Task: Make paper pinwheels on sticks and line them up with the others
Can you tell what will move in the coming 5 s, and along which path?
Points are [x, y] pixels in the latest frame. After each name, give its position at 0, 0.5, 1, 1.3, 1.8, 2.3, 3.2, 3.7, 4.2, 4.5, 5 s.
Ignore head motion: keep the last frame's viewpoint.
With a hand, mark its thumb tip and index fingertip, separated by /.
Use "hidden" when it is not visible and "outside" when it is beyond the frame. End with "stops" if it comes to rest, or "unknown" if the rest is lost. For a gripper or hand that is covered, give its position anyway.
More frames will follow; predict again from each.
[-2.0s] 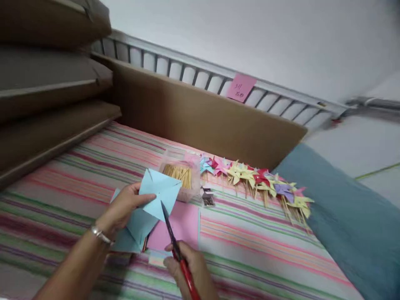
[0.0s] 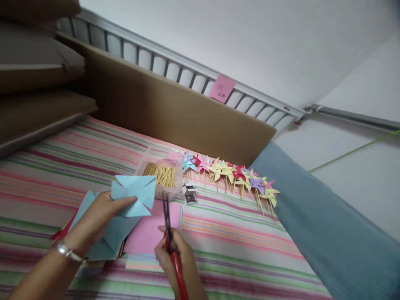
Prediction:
light blue paper square with corner slits: [134, 195] [127, 196] [129, 201] [129, 202] [130, 201] [131, 200] [165, 249] [178, 223] [138, 194] [131, 195] [136, 199]
red-handled scissors: [172, 248] [158, 257] [156, 261] [156, 262] [156, 260] [156, 259] [197, 239] [207, 234] [172, 249] [163, 256] [163, 260]
left hand: [142, 197]/[141, 198] [127, 198]/[132, 196] [130, 204]/[134, 202] [130, 204]/[134, 202] [130, 204]/[135, 201] [131, 204]/[135, 202] [163, 252]/[168, 251] [184, 227]/[188, 222] [142, 196]/[141, 200] [136, 196]/[135, 198] [138, 201]/[138, 204]
right hand: [154, 246]/[157, 231] [143, 268]/[145, 256] [142, 274]/[142, 261] [140, 274]/[141, 261] [141, 271]/[141, 261] [140, 270]/[141, 260] [181, 242]/[184, 220] [195, 227]/[201, 215] [160, 252]/[159, 235] [151, 265]/[148, 254] [147, 271]/[147, 257]

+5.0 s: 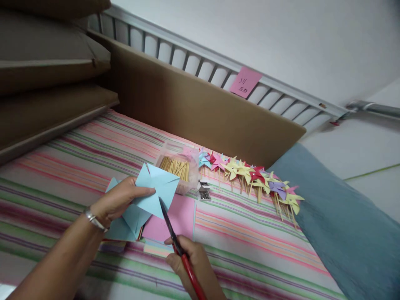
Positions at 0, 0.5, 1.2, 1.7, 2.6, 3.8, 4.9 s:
light blue paper square with corner slits: [156, 190] [157, 190] [155, 190] [156, 197] [196, 217] [153, 187] [156, 190]
red-handled scissors: [179, 250] [178, 249] [177, 249] [214, 235] [225, 233] [175, 248] [174, 249]
left hand: [158, 192]/[158, 195] [158, 192]/[157, 195] [157, 192]/[157, 194] [156, 198]/[158, 199] [197, 216]/[200, 218] [156, 187]/[156, 188] [157, 190]/[158, 191]
right hand: [165, 258]/[164, 245] [165, 256]/[163, 246] [164, 254]/[162, 247] [198, 233]/[200, 214] [212, 225]/[217, 214] [162, 254]/[161, 244] [162, 252]/[160, 245]

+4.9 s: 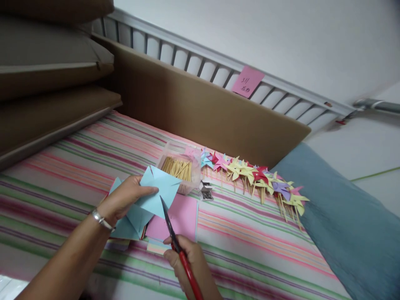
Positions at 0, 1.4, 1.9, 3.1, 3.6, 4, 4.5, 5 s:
light blue paper square with corner slits: [159, 190] [175, 229] [194, 217] [158, 188] [160, 190] [160, 190] [160, 190] [160, 195]
red-handled scissors: [177, 248] [214, 234] [222, 231] [181, 247] [181, 246] [180, 246] [179, 248] [204, 235]
left hand: [160, 190]/[161, 191] [178, 228]/[179, 228] [195, 212]/[197, 214] [161, 189]/[159, 188] [162, 191]/[162, 190] [162, 191]/[160, 191] [161, 191]/[160, 192] [161, 195]/[160, 196]
right hand: [165, 251]/[163, 244] [198, 233]/[202, 217] [210, 225]/[214, 214] [168, 251]/[167, 246] [168, 252]/[167, 245] [168, 251]/[167, 248] [165, 253]/[165, 246] [195, 228]/[193, 217]

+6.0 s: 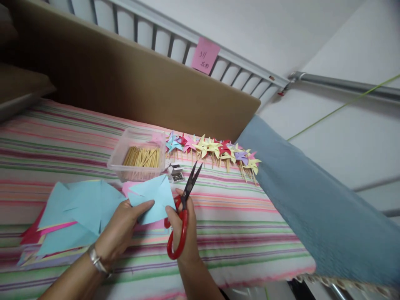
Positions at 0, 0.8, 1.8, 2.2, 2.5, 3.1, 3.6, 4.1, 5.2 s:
light blue paper square with corner slits: [152, 199] [110, 183] [112, 186] [112, 186] [111, 186] [111, 187] [107, 184] [90, 167] [148, 180]
red-handled scissors: [182, 209] [147, 232] [145, 236] [145, 237] [147, 236] [145, 237] [150, 237] [224, 229] [228, 231]
left hand: [158, 199]/[158, 200] [112, 184]/[113, 184] [111, 189]/[113, 190] [111, 189]/[113, 189] [112, 189]/[113, 190] [111, 190]/[111, 192] [110, 187]/[111, 187] [88, 173]/[89, 166] [147, 184]/[147, 189]
right hand: [169, 206]/[176, 191] [134, 241]/[134, 232] [130, 246]/[133, 236] [131, 247]/[134, 237] [131, 248]/[136, 238] [130, 247]/[134, 239] [139, 250]/[139, 236] [226, 237]/[224, 227] [153, 196]/[154, 204]

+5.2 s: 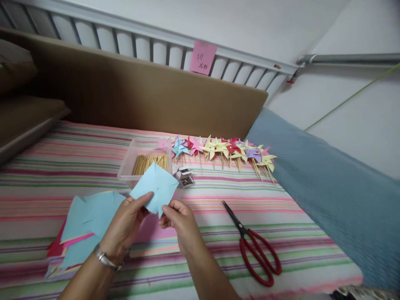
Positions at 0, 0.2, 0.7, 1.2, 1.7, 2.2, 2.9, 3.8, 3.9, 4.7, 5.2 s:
light blue paper square with corner slits: [156, 188] [154, 189] [158, 192] [146, 191] [147, 196] [152, 196] [157, 200] [158, 210] [159, 213] [170, 227] [175, 205]
left hand: [155, 193]/[155, 197] [153, 194]/[154, 199] [159, 199]/[160, 202] [147, 191]/[149, 187] [150, 196]/[153, 190] [153, 201]/[152, 204] [158, 205]/[158, 208] [157, 211]/[162, 205] [160, 216]/[165, 213] [168, 227]/[167, 231] [163, 203]/[165, 205]
right hand: [162, 204]/[164, 212] [160, 205]/[162, 213] [165, 201]/[163, 204] [171, 201]/[168, 205] [162, 214]/[151, 213] [155, 216]/[154, 219] [161, 211]/[160, 216] [175, 200]/[184, 182] [177, 200]/[186, 180] [178, 225]/[167, 196] [179, 204]/[184, 180]

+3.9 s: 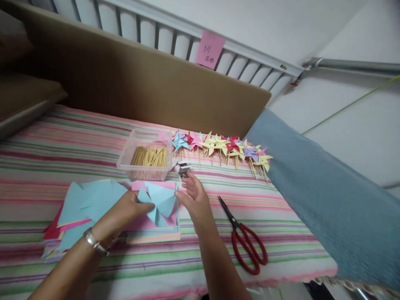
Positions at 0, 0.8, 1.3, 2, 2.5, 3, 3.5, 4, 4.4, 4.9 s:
light blue paper square with corner slits: [157, 203] [167, 217] [174, 197] [167, 202] [143, 185] [145, 189] [157, 194] stops
left hand: [158, 206]/[163, 203] [165, 217]/[164, 221] [162, 194]/[164, 196] [166, 201]/[159, 207] [143, 183]/[136, 187] [148, 187]/[136, 195] [157, 194]/[145, 203] [158, 195]/[147, 204] [161, 197]/[150, 204] [161, 199]/[149, 203]
right hand: [175, 192]/[185, 173] [175, 215]/[165, 187] [177, 196]/[183, 173] [171, 201]/[173, 178] [166, 202]/[154, 193] [153, 209]/[146, 210] [161, 200]/[159, 203] [163, 199]/[162, 204] stops

